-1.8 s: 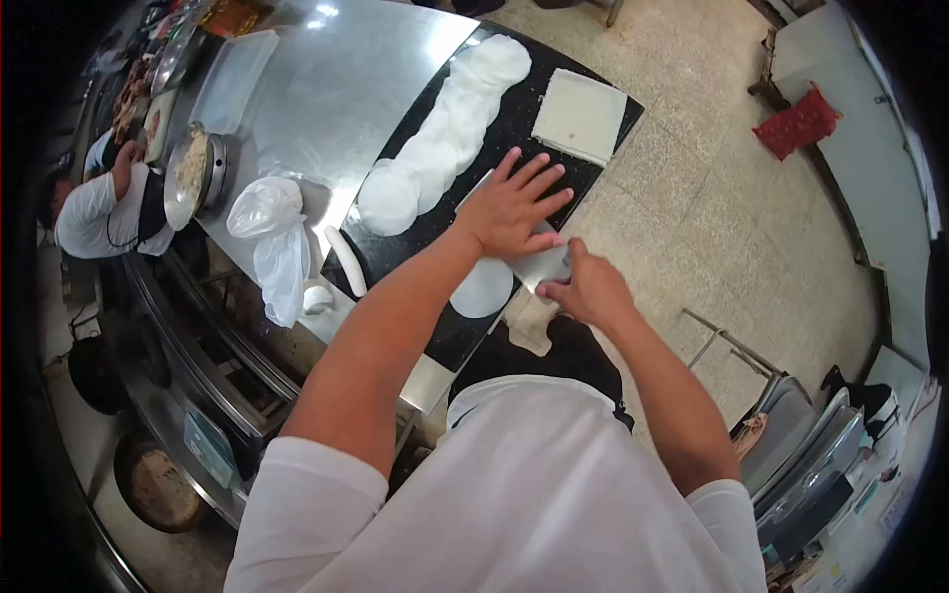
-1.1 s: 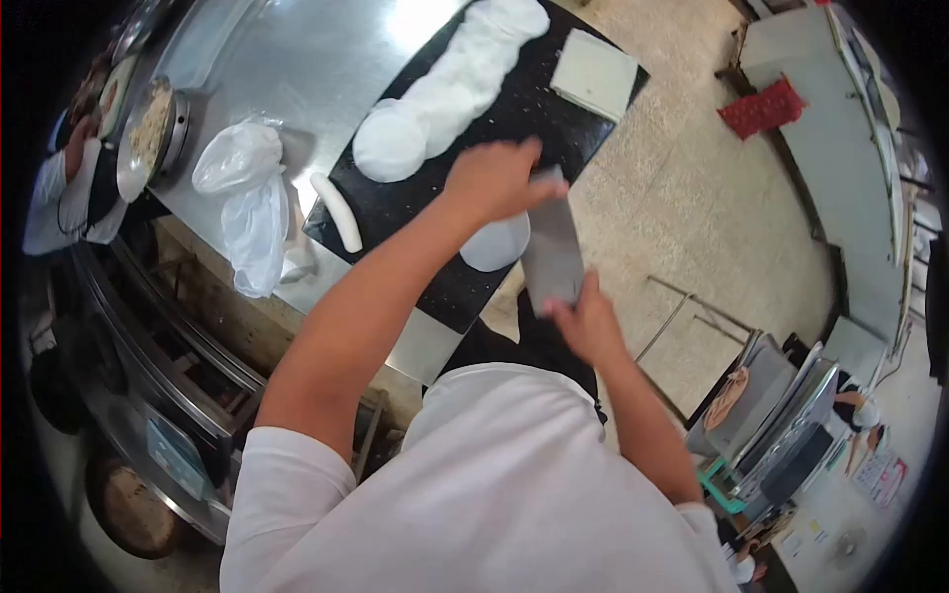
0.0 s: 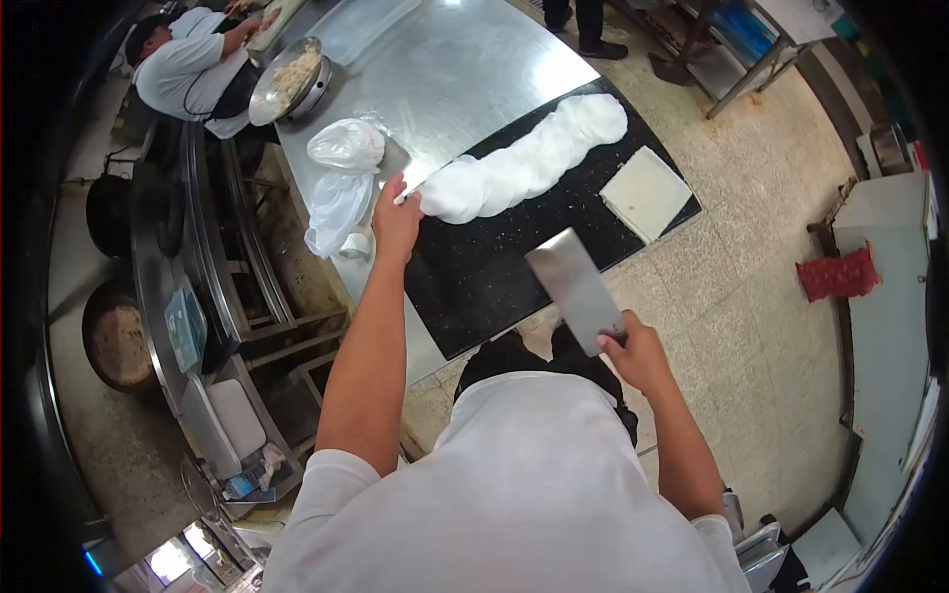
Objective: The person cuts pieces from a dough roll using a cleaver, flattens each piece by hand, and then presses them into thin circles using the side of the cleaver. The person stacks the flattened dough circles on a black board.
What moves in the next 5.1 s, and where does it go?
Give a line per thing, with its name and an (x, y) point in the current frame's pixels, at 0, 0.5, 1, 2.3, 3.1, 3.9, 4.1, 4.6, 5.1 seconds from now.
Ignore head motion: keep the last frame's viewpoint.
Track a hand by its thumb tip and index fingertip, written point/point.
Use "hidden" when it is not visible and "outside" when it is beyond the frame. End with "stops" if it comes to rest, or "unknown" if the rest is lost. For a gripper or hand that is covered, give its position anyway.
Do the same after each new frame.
steel cleaver with black handle: (578, 294) (615, 237) (411, 291) (495, 349) (523, 303) (530, 335) (541, 292) (557, 302) (548, 302)
white dough piece: hidden hidden (402, 270) hidden (490, 299) stops
left hand: (419, 189)/(406, 175) (410, 253)/(392, 245) (390, 273)/(385, 263) (516, 344)/(548, 309) (534, 306)/(569, 279) (546, 347)/(577, 319) (565, 289)/(591, 256) (578, 300)/(606, 268) (558, 306)/(591, 273)
right hand: (599, 339)/(613, 325) (607, 264)/(605, 270) (439, 315)/(445, 316) (509, 358)/(525, 357) (516, 328)/(553, 316) (520, 370)/(563, 353) (538, 322)/(575, 303) (550, 332)/(589, 309) (544, 330)/(582, 311)

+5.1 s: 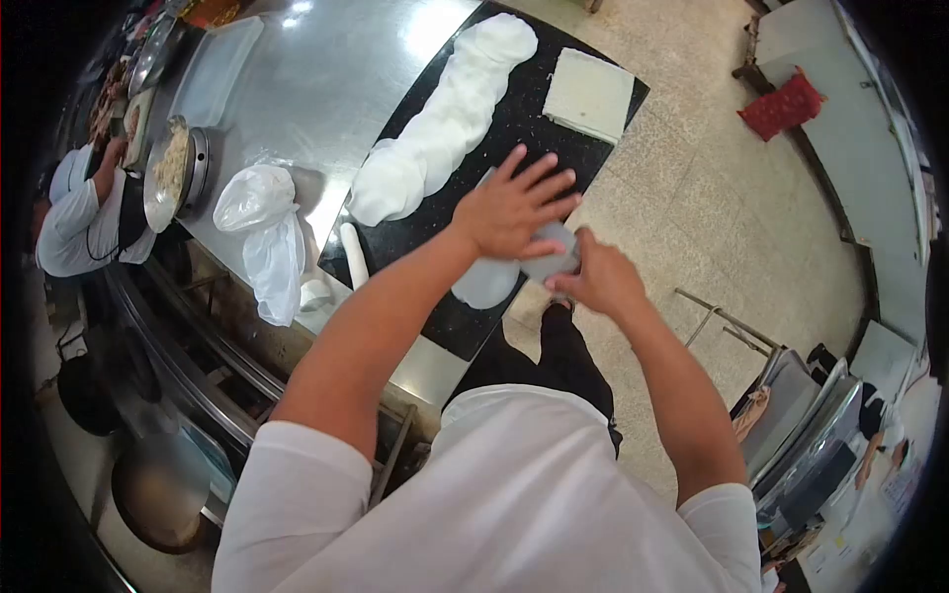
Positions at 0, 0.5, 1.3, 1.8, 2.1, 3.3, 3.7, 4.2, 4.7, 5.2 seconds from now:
steel cleaver with black handle: (541, 249) (542, 349) (547, 252) (596, 130) (494, 245) (599, 139) (509, 314) (515, 302) (520, 312) (526, 308)
white dough roll: (354, 256) (354, 256) (354, 259) (354, 260) (354, 261) (418, 208) stops
white dough piece: (485, 277) (487, 273) (380, 213) (372, 200) stops
left hand: (556, 248)/(573, 198) (501, 257)/(483, 242) (342, 207)/(332, 197) (374, 283)/(350, 286) (363, 290)/(347, 290) (536, 257)/(535, 206) (536, 315)/(553, 267) (539, 326)/(564, 282) (545, 336)/(573, 294) (552, 326)/(574, 283)
right hand: (552, 279)/(579, 242) (557, 392)/(580, 373) (589, 285)/(595, 261) (599, 163)/(598, 173) (527, 289)/(532, 283) (612, 169)/(606, 181) (529, 326)/(540, 311) (528, 344)/(553, 302) (533, 357)/(556, 321) (530, 352)/(557, 317)

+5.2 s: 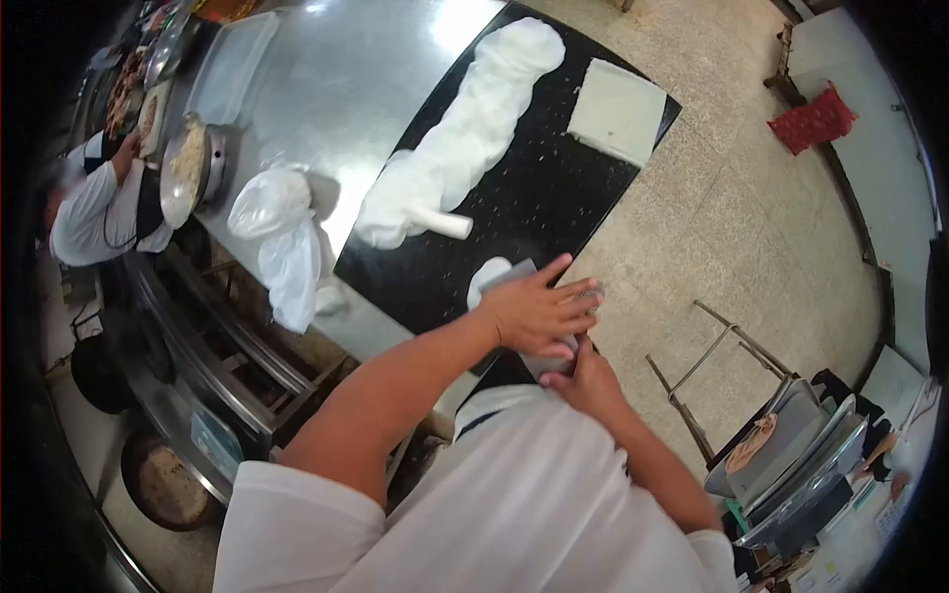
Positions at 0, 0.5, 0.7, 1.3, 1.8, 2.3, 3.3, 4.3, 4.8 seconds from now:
steel cleaver with black handle: (540, 329) (540, 340) (571, 294) (577, 358) (517, 314) (590, 244) (423, 329) (626, 163) (531, 314)
white dough roll: (440, 221) (440, 221) (440, 221) (440, 221) (440, 221) (440, 221) (395, 293) (404, 290) (404, 290)
white dough piece: (488, 282) (488, 282) (488, 282) (497, 294) (483, 308) (374, 242) stops
left hand: (564, 349)/(590, 308) (560, 346)/(581, 302) (598, 313)/(624, 271) (512, 287)/(497, 274) (477, 312)/(474, 292) (363, 258)/(346, 253) (396, 317)/(386, 315) (556, 290)/(558, 238) (550, 294)/(570, 249)
right hand: (541, 372)/(571, 338) (547, 373)/(570, 334) (576, 339)/(605, 303) (577, 409)/(601, 397) (546, 345)/(561, 312) (633, 282)/(640, 262) (480, 364)/(484, 354) (639, 188)/(630, 208) (546, 319)/(558, 314)

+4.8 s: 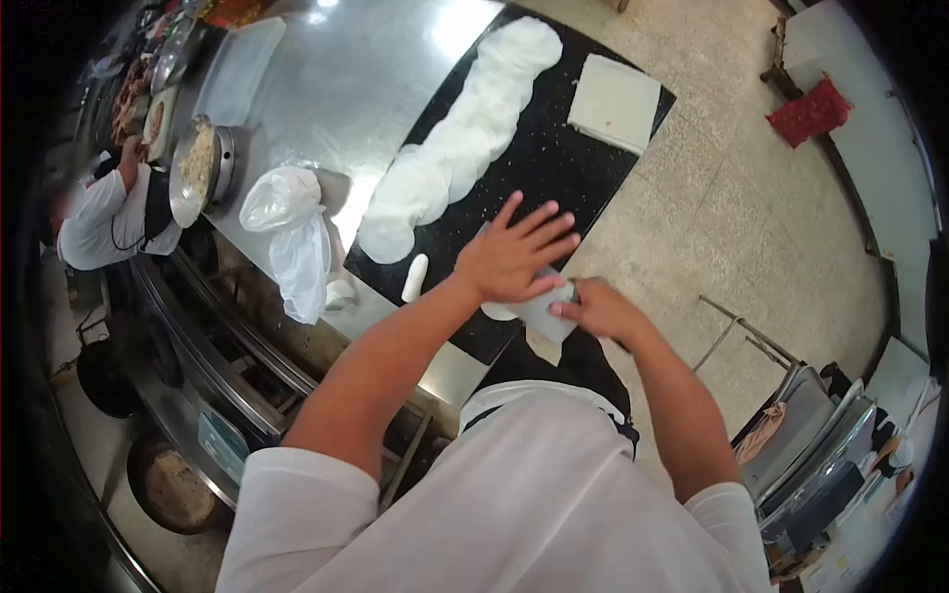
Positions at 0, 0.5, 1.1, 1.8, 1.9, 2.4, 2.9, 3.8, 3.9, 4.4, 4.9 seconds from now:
steel cleaver with black handle: (538, 299) (543, 289) (544, 262) (542, 299) (552, 324) (544, 325) (574, 265) (516, 308) (533, 294) (617, 122) (426, 327)
white dough piece: (500, 308) (500, 308) (500, 308) (500, 308) (500, 308) (500, 308) (500, 308) (459, 283) (403, 254) (380, 247) (380, 247)
left hand: (556, 279)/(574, 235) (553, 298)/(578, 256) (562, 255)/(575, 209) (565, 282)/(578, 239) (574, 335)/(590, 294) (568, 314)/(580, 267) (583, 220)/(577, 169) (428, 269)/(417, 249) (375, 256)/(353, 238) (428, 296)/(402, 291) (414, 303)/(401, 297)
right hand: (553, 304)/(564, 301) (556, 325)/(582, 280) (557, 298)/(585, 255) (559, 330)/(581, 293) (561, 357)/(579, 318) (554, 350)/(575, 309) (566, 313)/(597, 289) (554, 331)/(565, 302) (579, 319)/(587, 292) (624, 160)/(623, 174) (485, 354)/(486, 348)

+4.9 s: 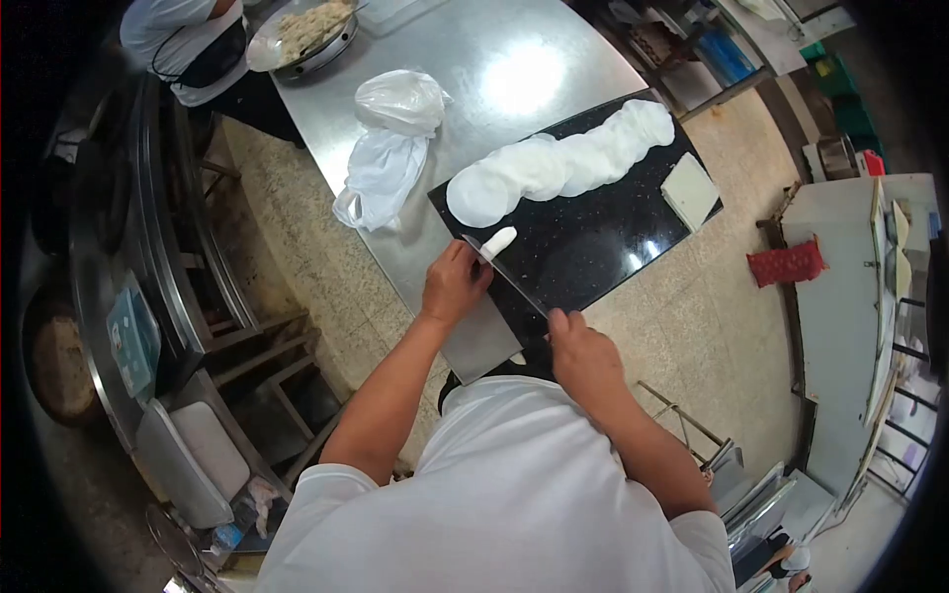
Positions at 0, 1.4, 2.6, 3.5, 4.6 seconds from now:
steel cleaver with black handle: (512, 282) (562, 335) (598, 295) (587, 331) (622, 310)
white dough piece: hidden hidden (670, 246) (670, 246) (587, 289)
left hand: (486, 261)/(478, 250) (592, 322)/(612, 292) (621, 310)/(637, 281) (609, 331)/(626, 300) (580, 294)/(610, 240)
right hand: (561, 324)/(563, 320) (573, 351)/(571, 340) (603, 331)/(627, 310) (587, 352)/(601, 336) (612, 350)/(629, 346)

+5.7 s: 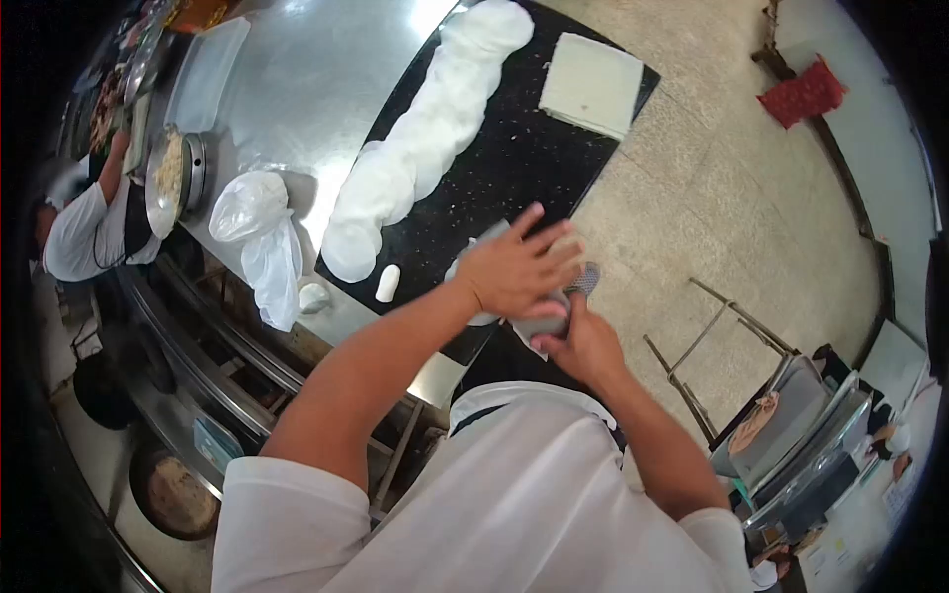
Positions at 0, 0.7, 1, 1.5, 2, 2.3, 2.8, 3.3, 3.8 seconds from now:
steel cleaver with black handle: (534, 302) (535, 257) (530, 316) (547, 271) (543, 251) (487, 315) (587, 171) (540, 210) (427, 331)
white dough piece: (470, 285) (470, 285) (470, 285) (470, 285) (473, 280) (452, 314) (350, 258) (341, 266) (341, 266)
left hand: (556, 313)/(578, 268) (561, 254)/(574, 206) (558, 319)/(578, 274) (540, 216)/(515, 165) (481, 271)/(471, 252) (455, 304)/(449, 281) (331, 275)/(306, 272) (387, 301)/(368, 297) (390, 318)/(380, 312)
right hand: (538, 340)/(570, 305) (543, 300)/(574, 260) (534, 352)/(559, 320) (547, 317)/(579, 296) (561, 303)/(582, 284) (515, 335)/(524, 302) (622, 226)/(632, 216) (562, 264)/(570, 264) (482, 353)/(486, 343)

